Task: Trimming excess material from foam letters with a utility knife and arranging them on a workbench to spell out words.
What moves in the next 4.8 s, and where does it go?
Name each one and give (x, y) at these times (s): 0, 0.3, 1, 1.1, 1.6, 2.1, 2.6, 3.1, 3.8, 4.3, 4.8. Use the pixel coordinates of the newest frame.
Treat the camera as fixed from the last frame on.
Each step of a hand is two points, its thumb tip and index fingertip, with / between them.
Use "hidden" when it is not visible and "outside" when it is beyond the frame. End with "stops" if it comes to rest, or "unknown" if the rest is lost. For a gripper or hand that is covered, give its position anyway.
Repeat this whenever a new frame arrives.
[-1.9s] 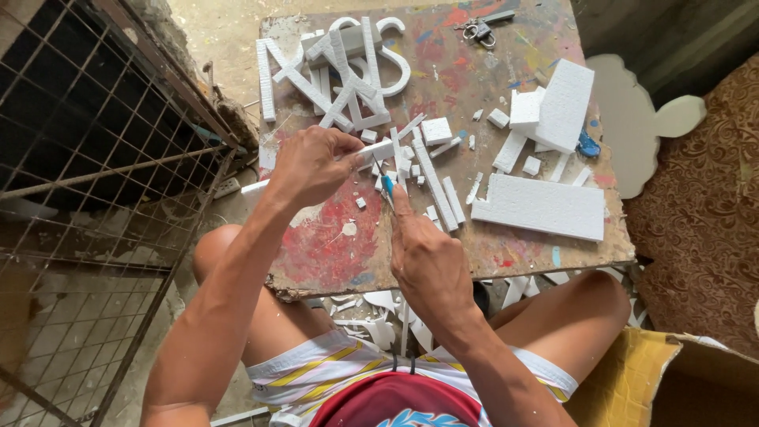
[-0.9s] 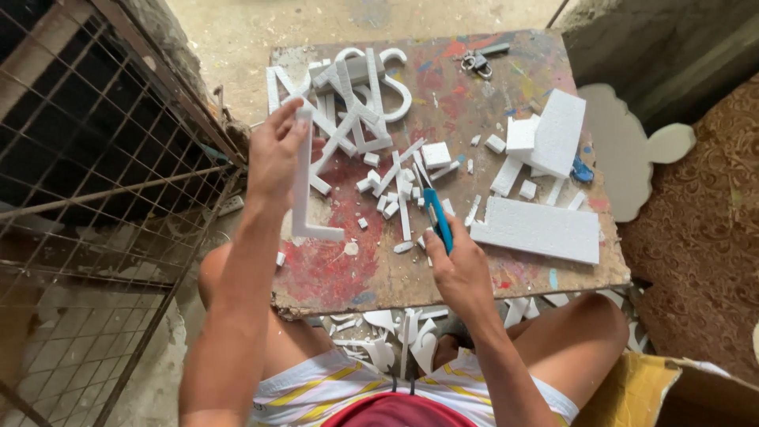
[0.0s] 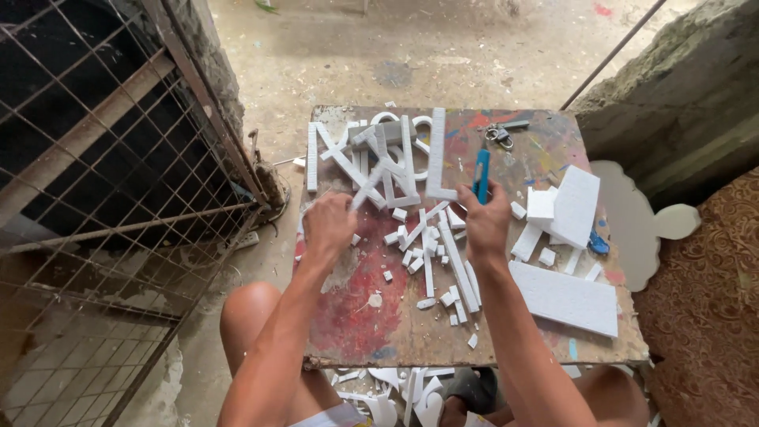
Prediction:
blue utility knife: (482, 174) (433, 155) (403, 160) (402, 164) (450, 155) (501, 156) (498, 143) (497, 123) (478, 122) (500, 145) (495, 132)
white foam letter L: (436, 160) (409, 163) (395, 173) (396, 174) (440, 160) (491, 159) (494, 154) (485, 134) (401, 168) stops
white foam letter E: hidden (331, 164) (332, 165) (333, 169) (367, 139) (450, 144) (457, 149) stops
gray sharpening stone: (379, 134) (379, 134) (379, 134) (379, 134) (379, 134) (379, 134) (375, 137) (393, 122) (396, 128) (417, 141) (414, 124)
left hand: (356, 216)/(353, 209) (354, 189)/(333, 185) (360, 188)/(332, 181) (361, 182)/(333, 182) (402, 165)/(363, 151) (464, 159)/(449, 166) (402, 147)/(404, 132) (384, 137)/(384, 125) (381, 147)/(382, 134) (401, 156)/(405, 144) (398, 141)/(403, 125)
right hand: (459, 185)/(473, 180) (419, 174)/(431, 165) (400, 185)/(407, 173) (400, 188)/(407, 176) (438, 182)/(441, 170) (483, 168)/(488, 158) (487, 168)/(497, 157) (482, 155)/(489, 137) (469, 141)/(469, 133) (488, 166)/(498, 154) (482, 151)/(490, 141)

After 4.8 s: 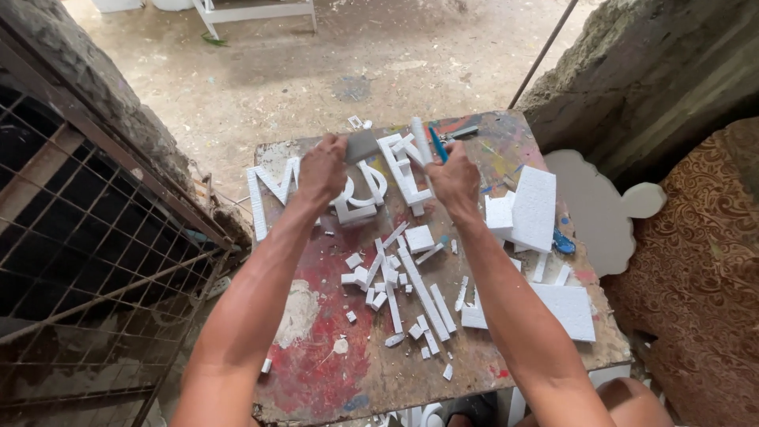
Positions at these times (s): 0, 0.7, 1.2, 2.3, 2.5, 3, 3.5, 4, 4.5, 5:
blue utility knife: (438, 145) (396, 162) (400, 234) (600, 300) (623, 301) outside outside (699, 259) (604, 216) (593, 207)
gray sharpening stone: (357, 147) (343, 152) (311, 173) (322, 286) stops
notched white foam sheet: (546, 311) (546, 311) (546, 311) (561, 326) (570, 329) (673, 275) (699, 244) (652, 208) (552, 208) (540, 226)
rectangular white foam slab: (534, 208) (534, 208) (534, 208) (534, 208) (534, 208) (534, 208) (534, 208) (534, 208) (534, 208) (536, 232)
pile of white foam scraps: (403, 278) (403, 278) (403, 278) (403, 278) (403, 278) (460, 287) (537, 310) (572, 314) (569, 331) (569, 331)
left hand: (343, 168)/(346, 151) (323, 174)/(327, 157) (306, 201)/(298, 183) (308, 334)/(246, 309) (321, 389)/(270, 369) (478, 349)/(429, 301) (570, 346)/(548, 309) (522, 252)/(500, 224) (540, 258)/(497, 225) (551, 259)/(506, 232)
right hand: (427, 167)/(435, 154) (393, 181)/(404, 172) (399, 249)/(392, 233) (581, 339)/(587, 280) (599, 341)/(615, 295) (710, 310)/(742, 304) (716, 293)/(738, 283) (667, 249)/(673, 247) (582, 224)/(587, 223) (567, 225)/(575, 210)

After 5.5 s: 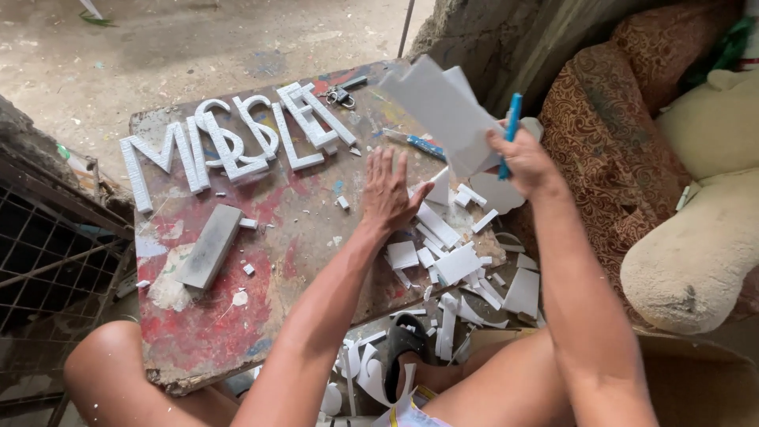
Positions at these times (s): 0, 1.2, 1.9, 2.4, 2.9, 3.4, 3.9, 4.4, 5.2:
blue utility knife: (511, 128) (485, 138) (471, 112) (390, 84) (268, 127) (274, 126) (318, 240) (318, 154) (379, 186)
white foam letter L: (222, 148) (222, 148) (222, 148) (222, 148) (213, 139) (197, 125) (243, 242) (234, 239) (234, 239)
white foam letter I: hidden hidden hidden hidden (252, 126) (254, 113) (300, 231) (318, 231) (318, 231)
notched white foam sheet: (441, 113) (430, 97) (429, 96) (399, 92) (405, 100) stops
rectangular white foam slab: (457, 109) (442, 107) (435, 104) (419, 109) (408, 112) stops
left hand: (434, 185)/(404, 154) (507, 304)/(523, 291) (271, 277)/(282, 269) (339, 326)/(335, 300) (238, 179)/(243, 176) (234, 177)/(243, 169) (279, 296)/(285, 286) (213, 236)/(204, 224) (237, 167)/(243, 147)
right hand: (483, 127)/(490, 122) (463, 131)/(458, 129) (449, 108)/(458, 115) (386, 85)/(385, 82) (270, 144)/(280, 148) (263, 149)/(272, 152) (301, 261)/(313, 274) (316, 167)/(313, 156) (380, 199)/(373, 197)

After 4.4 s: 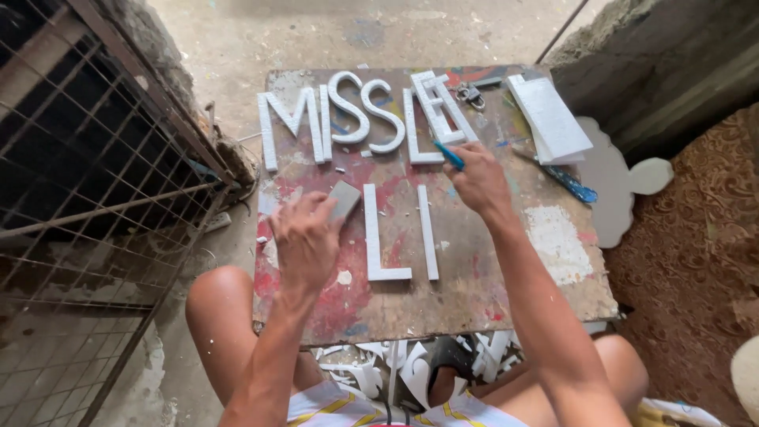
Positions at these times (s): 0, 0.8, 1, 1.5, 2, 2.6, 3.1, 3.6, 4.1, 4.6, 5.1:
blue utility knife: (449, 155) (508, 204) (467, 131) (547, 219) (462, 139) (449, 226) (457, 258) (498, 229) (497, 158) (520, 183) (485, 253)
white foam letter L: (412, 128) (412, 128) (412, 128) (412, 128) (412, 128) (412, 128) (412, 128) (473, 234) (478, 224) (493, 217) (493, 217)
white foam letter I: (427, 232) (427, 232) (427, 232) (427, 227) (413, 216) (415, 220) (417, 226) stops
white foam letter E: (435, 108) (435, 108) (441, 106) (539, 176) (568, 232) stops
white foam letter T: hidden (445, 113) (445, 113) (445, 113) (442, 119) (429, 188) (431, 221) (440, 226) stops
white foam letter T: (458, 113) (458, 113) (458, 113) (458, 113) (458, 113) (458, 113) (458, 113) (458, 113) (466, 149) (505, 144) (476, 220)
left hand: (342, 217)/(337, 203) (366, 149)/(376, 131) (403, 157)/(410, 143) (435, 285)/(441, 252) (419, 268)/(420, 252) (420, 273)/(423, 251) (409, 281)/(411, 260) (452, 286)/(450, 251) (497, 288)/(489, 250) (405, 293)/(416, 252) (423, 246)/(409, 243)
right hand: (445, 168)/(442, 155) (505, 218)/(498, 213) (455, 155)/(458, 130) (537, 234)/(544, 224) (453, 151)/(465, 158) (431, 240)/(445, 251) (439, 276)/(455, 268) (490, 246)/(495, 248) (498, 173)/(503, 154) (485, 193)/(493, 200) (478, 263)/(492, 266)

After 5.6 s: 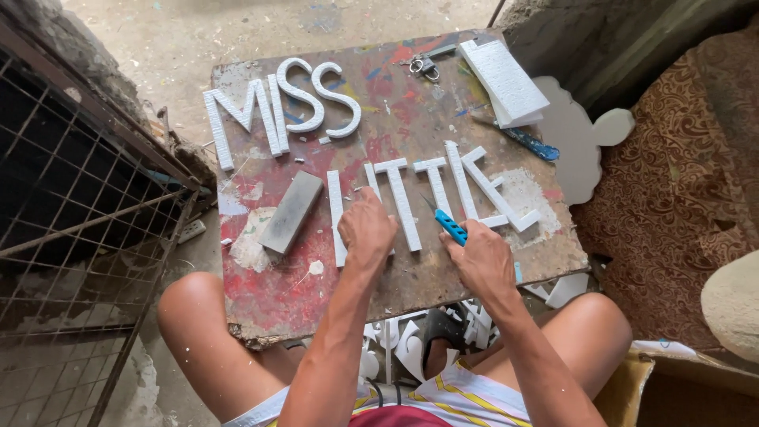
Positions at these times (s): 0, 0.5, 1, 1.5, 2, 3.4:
blue utility knife: (449, 227) (465, 227) (500, 201) (507, 185) (520, 130) (402, 122)
white foam letter I: (375, 193) (379, 214) stops
white foam letter E: (495, 191) (495, 191) (493, 178) (500, 172) (498, 186) (498, 186)
left hand: (389, 220)/(371, 205) (362, 226)/(335, 220) (345, 236)/(325, 228) (345, 240)/(331, 236) (323, 248)/(313, 249) (227, 154)/(242, 148)
right hand: (444, 240)/(457, 241) (457, 237)/(466, 239) (487, 218)/(494, 220) (493, 203)/(510, 216) (511, 150)/(526, 130) (354, 135)/(355, 114)

